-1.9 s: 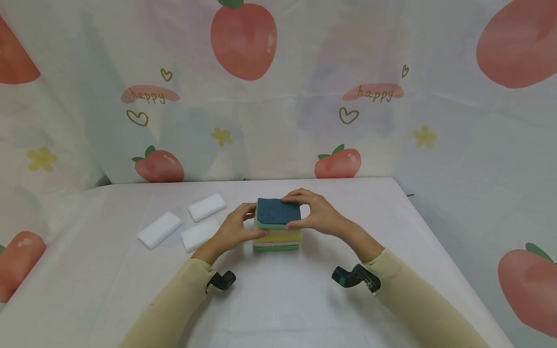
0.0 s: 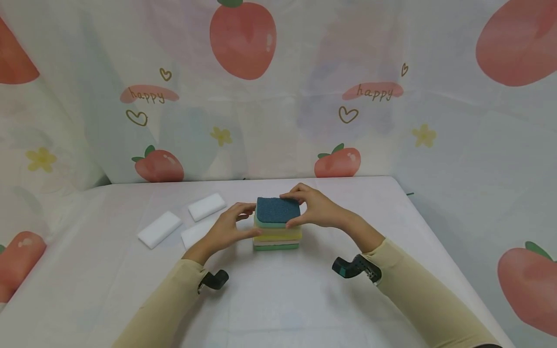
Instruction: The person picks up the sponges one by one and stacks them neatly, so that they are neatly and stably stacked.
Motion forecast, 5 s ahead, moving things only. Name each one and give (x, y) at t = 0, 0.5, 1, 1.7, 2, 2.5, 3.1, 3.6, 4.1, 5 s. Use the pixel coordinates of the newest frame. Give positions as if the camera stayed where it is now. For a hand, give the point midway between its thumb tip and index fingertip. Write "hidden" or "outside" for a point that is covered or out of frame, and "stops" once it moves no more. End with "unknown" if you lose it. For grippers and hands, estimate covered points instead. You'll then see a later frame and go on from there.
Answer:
white rectangular sponge: (197, 234) (197, 234) (197, 234) (202, 232) (203, 232) (203, 232) (203, 232) (202, 230) (204, 227) (208, 220)
left hand: (270, 217) (255, 216) (223, 220) (208, 234) (208, 235) (209, 235) (209, 234) (208, 232) (210, 230) (213, 222)

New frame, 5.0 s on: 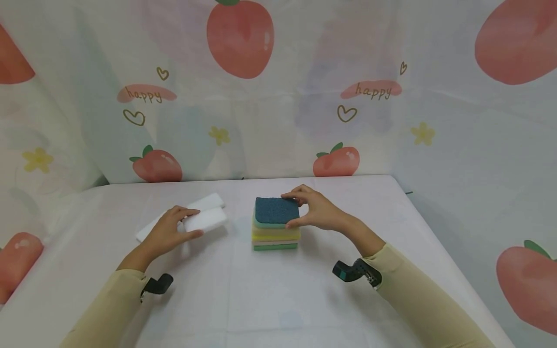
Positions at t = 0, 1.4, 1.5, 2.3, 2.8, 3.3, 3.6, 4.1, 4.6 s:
white rectangular sponge: (205, 221) (217, 214) (218, 214) (222, 211) (225, 210) (231, 210) (235, 208) (243, 207) (253, 206)
left hand: (211, 222) (223, 215) (224, 215) (228, 213) (230, 213) (236, 212) (240, 211) (249, 209) (258, 208)

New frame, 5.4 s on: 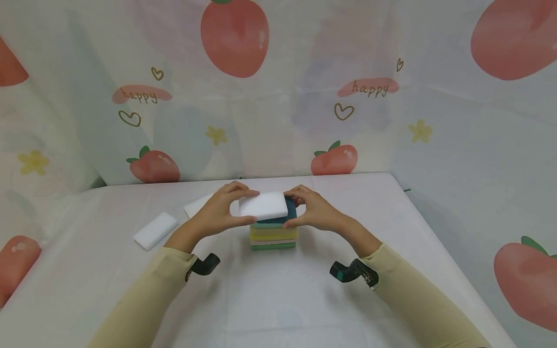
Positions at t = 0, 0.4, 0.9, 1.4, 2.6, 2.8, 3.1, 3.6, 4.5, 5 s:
left hand: (268, 207) (272, 207) (277, 206) (278, 206) (278, 206) (278, 206) (278, 206) (269, 201) (210, 201) (208, 209)

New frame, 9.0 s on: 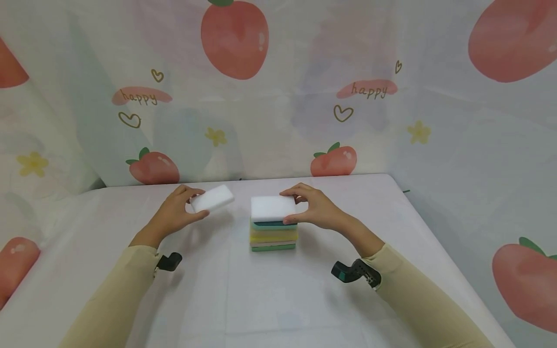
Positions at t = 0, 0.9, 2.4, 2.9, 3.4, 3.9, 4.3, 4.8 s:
white rectangular sponge: (213, 199) (218, 196) (235, 195) (242, 196) (249, 197) (258, 197) (265, 198) (270, 199)
left hand: (216, 204) (221, 202) (239, 199) (246, 199) (253, 200) (260, 201) (267, 202) (272, 202)

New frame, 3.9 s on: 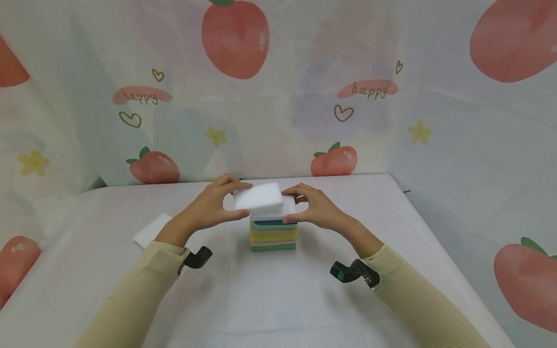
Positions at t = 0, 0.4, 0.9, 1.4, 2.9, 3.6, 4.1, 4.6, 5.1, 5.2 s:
white rectangular sponge: (259, 197) (266, 198) (270, 199) (273, 201) stops
left hand: (261, 201) (267, 201) (272, 201) (275, 203) (276, 203) (271, 203) (248, 201) (214, 207) (182, 216) (176, 219)

